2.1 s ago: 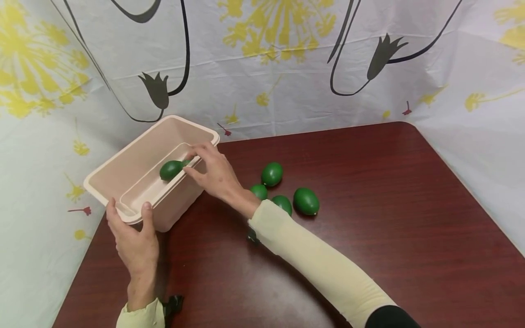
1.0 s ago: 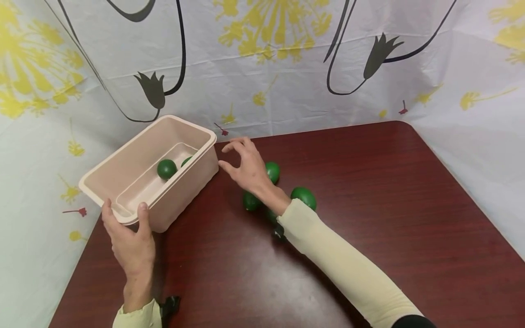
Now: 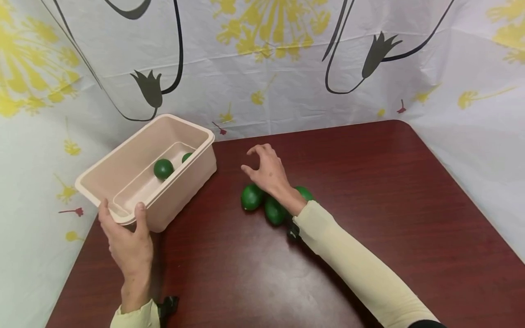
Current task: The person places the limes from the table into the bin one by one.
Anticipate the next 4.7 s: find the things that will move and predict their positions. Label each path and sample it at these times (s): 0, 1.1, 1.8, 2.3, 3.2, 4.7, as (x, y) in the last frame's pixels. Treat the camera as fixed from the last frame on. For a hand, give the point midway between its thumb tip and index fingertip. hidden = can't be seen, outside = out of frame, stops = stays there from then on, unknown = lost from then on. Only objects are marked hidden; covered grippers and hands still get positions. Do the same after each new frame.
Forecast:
green lime: (269, 172) (269, 172) (269, 172) (267, 174) (267, 173) (254, 158)
right hand: (249, 161) (264, 167) (273, 170) (275, 171) (272, 171) (260, 157)

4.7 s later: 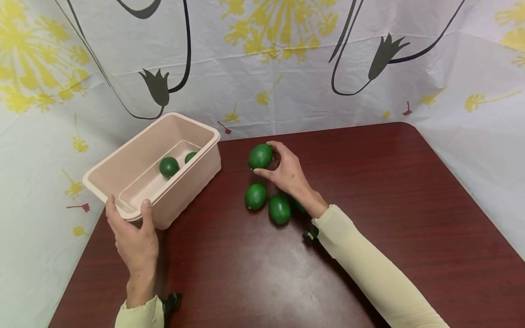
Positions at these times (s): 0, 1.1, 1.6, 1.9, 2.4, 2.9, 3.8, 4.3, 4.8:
green lime: (261, 157) (241, 159) (234, 158) (229, 159) (222, 160) (216, 160) (208, 158) (201, 159) (196, 159)
right hand: (265, 157) (246, 159) (240, 159) (235, 159) (228, 160) (221, 160) (215, 157) (209, 159) (203, 159)

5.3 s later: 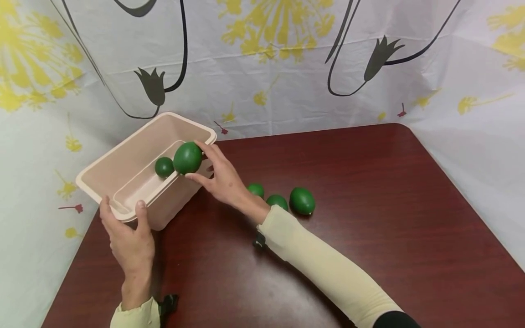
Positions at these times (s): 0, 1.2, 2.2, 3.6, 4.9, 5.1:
green lime: (188, 159) (183, 156) (148, 185) stops
right hand: (195, 158) (188, 157) (188, 164) (235, 175) (251, 184) (253, 186)

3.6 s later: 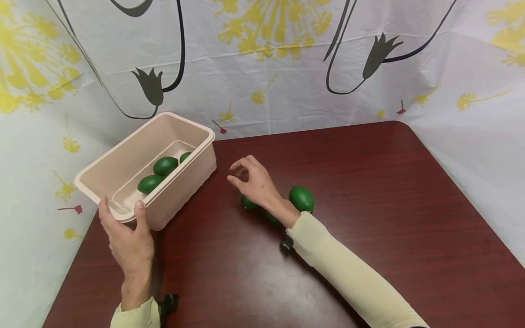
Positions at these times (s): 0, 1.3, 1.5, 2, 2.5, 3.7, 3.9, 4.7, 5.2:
green lime: (249, 201) (249, 201) (249, 201) (249, 201) (252, 195) (245, 179) (243, 178) (236, 174) (229, 172)
right hand: (234, 175) (250, 184) (252, 185) (256, 193) (256, 195) (252, 179) (250, 178) (243, 175) (237, 173)

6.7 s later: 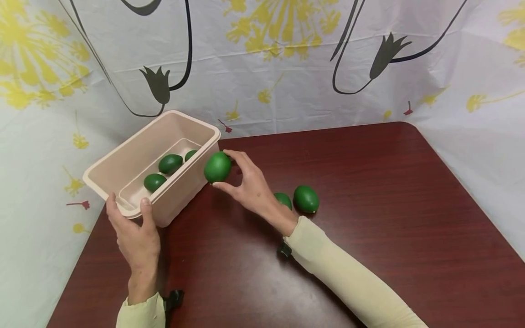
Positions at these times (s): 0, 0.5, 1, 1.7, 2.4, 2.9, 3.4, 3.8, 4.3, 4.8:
green lime: (217, 168) (210, 167) (204, 170) (196, 166) (192, 165) (188, 162) (184, 160) (181, 157) (181, 154) (177, 169)
right hand: (223, 168) (215, 168) (209, 171) (201, 167) (198, 165) (192, 162) (189, 159) (189, 155) (189, 153) (192, 158)

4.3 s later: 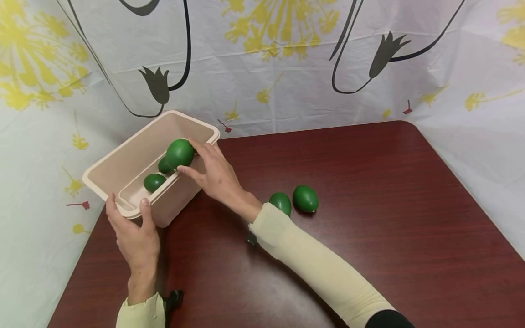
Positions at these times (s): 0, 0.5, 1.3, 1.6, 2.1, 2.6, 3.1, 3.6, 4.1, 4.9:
green lime: (180, 154) (176, 170) stops
right hand: (189, 154) (191, 158) (208, 166) (217, 168) (232, 169) (245, 173) (257, 179) (267, 185) (274, 193) (282, 204)

